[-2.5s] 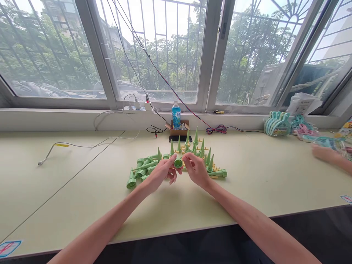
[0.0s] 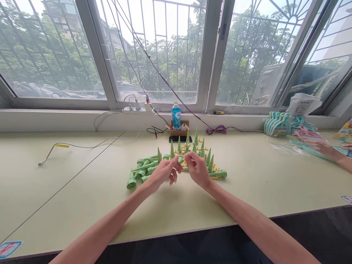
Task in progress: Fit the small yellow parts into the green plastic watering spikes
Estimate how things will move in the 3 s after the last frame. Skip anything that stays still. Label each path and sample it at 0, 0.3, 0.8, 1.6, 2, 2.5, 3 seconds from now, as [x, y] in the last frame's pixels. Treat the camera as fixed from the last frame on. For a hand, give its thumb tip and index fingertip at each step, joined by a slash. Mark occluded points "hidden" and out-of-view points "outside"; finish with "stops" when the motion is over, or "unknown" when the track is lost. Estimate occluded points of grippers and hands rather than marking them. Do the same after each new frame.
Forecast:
left hand: [181, 157]/[183, 172] [181, 158]/[180, 170] [183, 164]/[178, 170] [183, 166]/[180, 165] [182, 165]/[182, 162] [177, 155]/[177, 167] [180, 156]/[181, 168]

